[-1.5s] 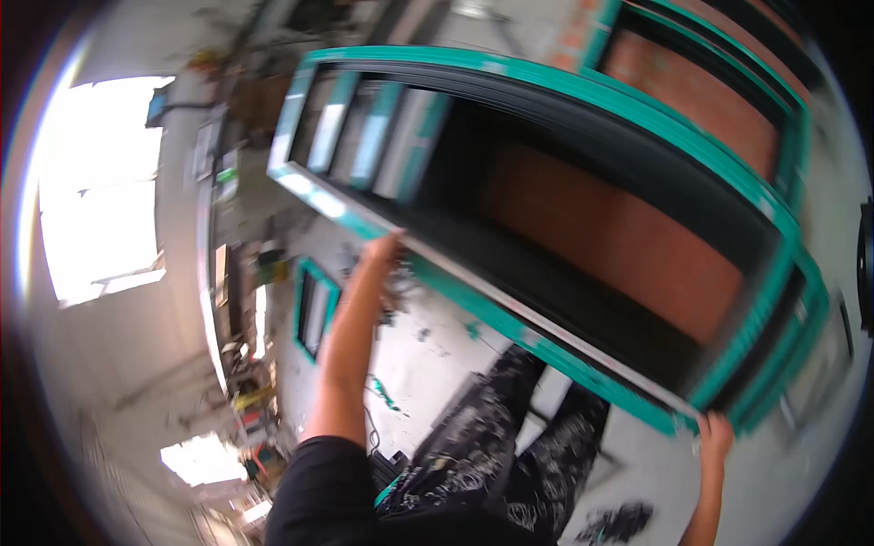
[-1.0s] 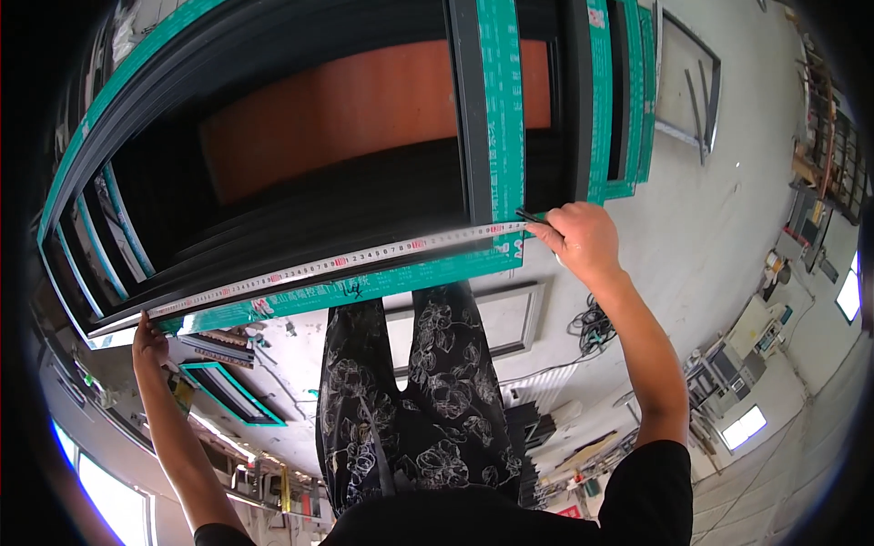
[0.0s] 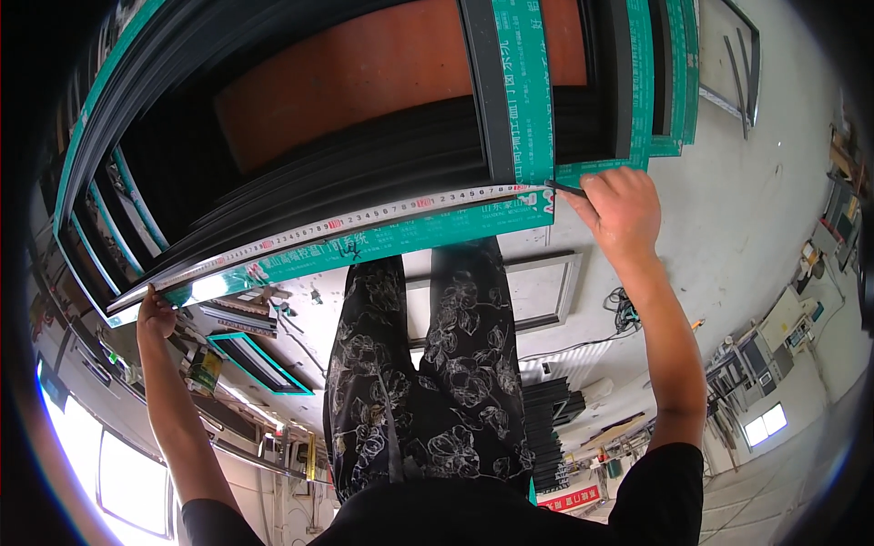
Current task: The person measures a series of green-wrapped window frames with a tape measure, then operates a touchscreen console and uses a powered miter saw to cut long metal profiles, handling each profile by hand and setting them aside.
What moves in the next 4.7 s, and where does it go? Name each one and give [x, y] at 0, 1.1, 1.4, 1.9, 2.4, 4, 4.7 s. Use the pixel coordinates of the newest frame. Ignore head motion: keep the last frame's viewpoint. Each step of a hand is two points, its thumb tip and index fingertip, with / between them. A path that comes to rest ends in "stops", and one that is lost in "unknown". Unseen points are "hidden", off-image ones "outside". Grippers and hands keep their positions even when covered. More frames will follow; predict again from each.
tape measure: [362, 217] [365, 214] [367, 216] [362, 220] [361, 222] [184, 47] outside
left hand: [148, 281]/[153, 295] [145, 280]/[149, 295] [147, 278]/[150, 297] [144, 281]/[147, 299] [144, 283]/[147, 299] [97, 148]/[99, 152] [98, 164]/[100, 162]
right hand: [566, 194]/[595, 198] [567, 195]/[589, 190] [570, 197]/[595, 195] [572, 197]/[596, 195] [574, 204]/[593, 196] outside outside

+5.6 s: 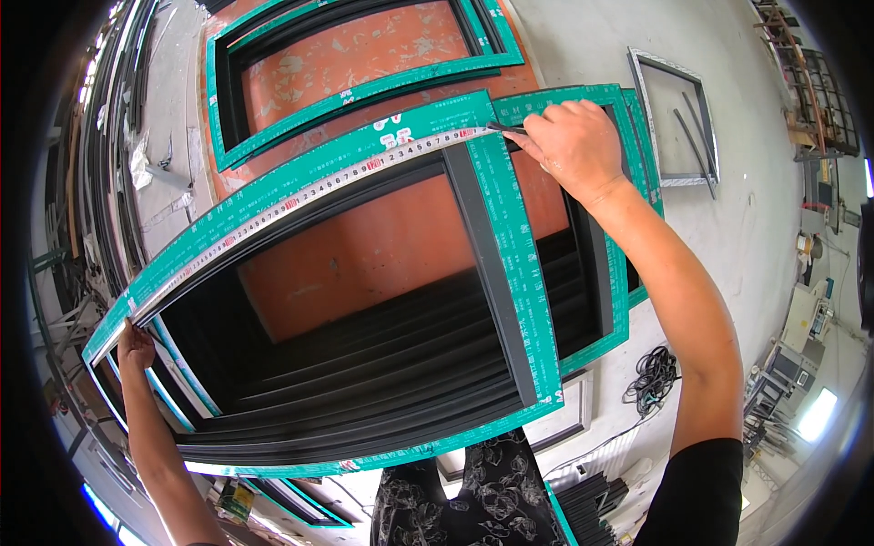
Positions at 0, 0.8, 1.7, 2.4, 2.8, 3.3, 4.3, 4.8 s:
tape measure: [335, 182] [364, 345] [567, 418] [584, 376] [589, 347] [632, 300] [612, 309] [611, 297]
long green-wrapped window frame: [335, 307] [335, 307] [315, 291] [303, 297] [298, 285] [305, 270] [317, 257] [332, 249]
left hand: [124, 316]/[130, 320] [283, 430]/[288, 433] [238, 445]/[244, 451] [232, 445]/[241, 444] [230, 445]/[238, 443] [220, 419]/[230, 424] [241, 407]/[250, 408] [234, 417]/[250, 410]
right hand: [516, 137]/[541, 138] [541, 347]/[574, 345] [524, 399]/[540, 390] [555, 345]/[583, 287] [551, 314]/[590, 287] [589, 266]/[624, 249] [581, 279]/[611, 259] [583, 267]/[617, 255]

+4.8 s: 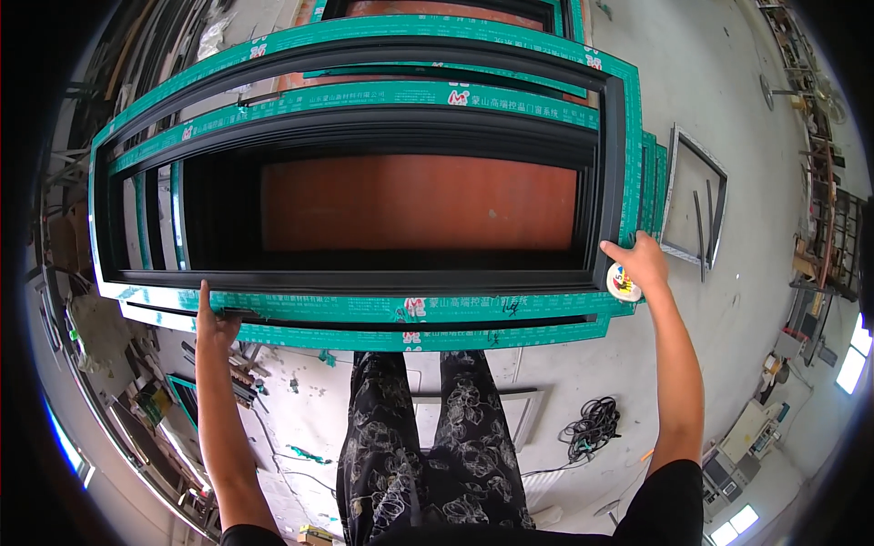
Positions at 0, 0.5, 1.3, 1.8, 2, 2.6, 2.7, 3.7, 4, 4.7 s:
tape measure: [624, 281] [467, 433] [431, 424] [339, 401] [347, 358] [342, 324] [352, 323] [436, 318] [462, 313] [470, 314]
left hand: [203, 280]/[221, 283] [466, 437]/[460, 402] [427, 423]/[414, 409] [168, 366]/[172, 371] [261, 345]/[269, 347] [243, 313]/[249, 315] [242, 310]/[248, 311] [222, 319]/[225, 315] [204, 319]/[204, 312] [209, 334]/[209, 324]
right hand: [609, 245]/[637, 248] [441, 389]/[437, 359] [421, 453]/[407, 400] [586, 378]/[586, 373] [540, 367]/[545, 366] [617, 324]/[621, 319] [628, 318]/[632, 314] [602, 310]/[613, 307] [597, 310]/[610, 309] [595, 312]/[608, 308]

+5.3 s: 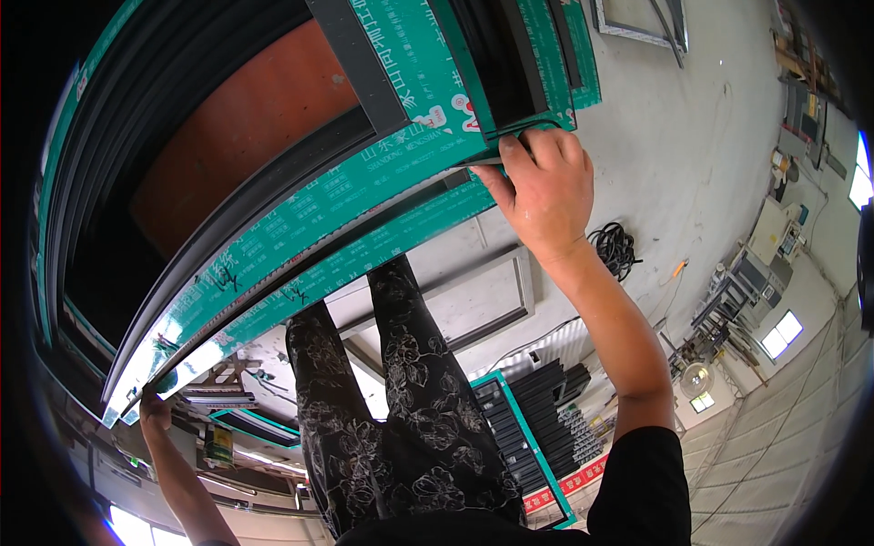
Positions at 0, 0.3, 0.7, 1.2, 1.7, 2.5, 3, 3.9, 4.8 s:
tape measure: [328, 243] [322, 243] [292, 269] [291, 442] [300, 522] [174, 538] [147, 510] [149, 483] [134, 496]
left hand: [149, 390]/[150, 386] [144, 396]/[145, 396] [142, 399]/[147, 400] [292, 415]/[301, 409] [275, 483]/[285, 469] [175, 512]/[174, 496] [148, 477]/[149, 469] [155, 465]/[161, 465] [107, 468]/[109, 469]
right hand: [481, 170]/[507, 150] [480, 174]/[501, 146] [476, 174]/[497, 145] [448, 395]/[475, 368] [280, 468]/[300, 460] [154, 478]/[162, 475] [127, 464]/[125, 455] [62, 390]/[63, 390] unknown

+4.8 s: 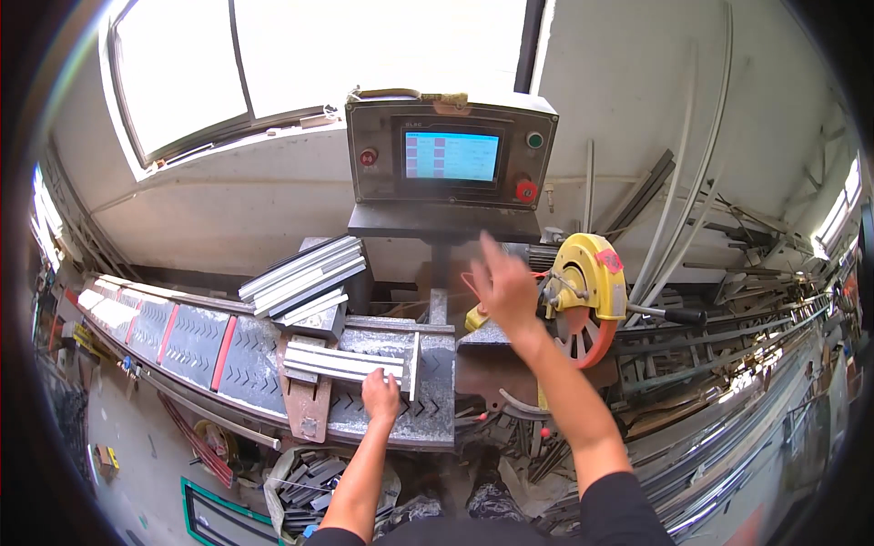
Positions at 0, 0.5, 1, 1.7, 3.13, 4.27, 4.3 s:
left hand: [391, 375]/[382, 371] [413, 356]/[401, 367] [419, 354]/[406, 366] [419, 355]/[406, 366] [417, 355]/[405, 367] [397, 352]/[387, 366] [398, 350]/[386, 364]
right hand: [476, 265]/[487, 239] [466, 211]/[475, 179] [439, 199]/[427, 168] [445, 200]/[436, 169] [468, 207]/[464, 182] [462, 399]/[461, 389] [475, 419]/[474, 407]

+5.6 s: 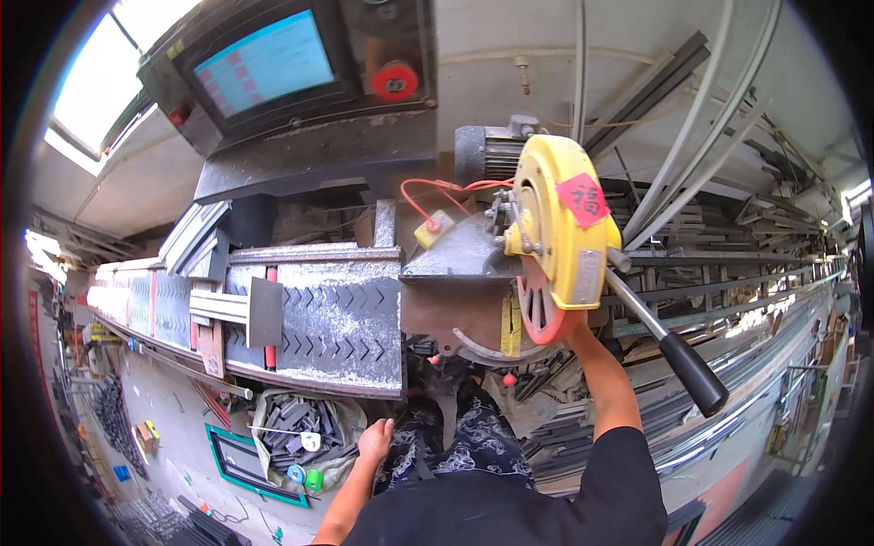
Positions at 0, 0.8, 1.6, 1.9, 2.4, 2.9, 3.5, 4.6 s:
long dark metal profile: hidden [443, 315] [386, 296] [379, 297] [360, 293] [342, 294] [362, 292] [352, 286]
left hand: [391, 421]/[386, 429] [366, 381]/[361, 382] [364, 302]/[364, 300] [366, 302]/[365, 302] [337, 297]/[337, 298] [298, 295]/[299, 295] [277, 284]/[280, 284] [402, 293]/[396, 283]
right hand: [550, 306]/[551, 299] [374, 333]/[369, 310] [485, 319]/[490, 314] [482, 300]/[481, 306] [486, 294]/[483, 303] [505, 289]/[500, 302] [485, 290]/[478, 297] [608, 392]/[635, 384]

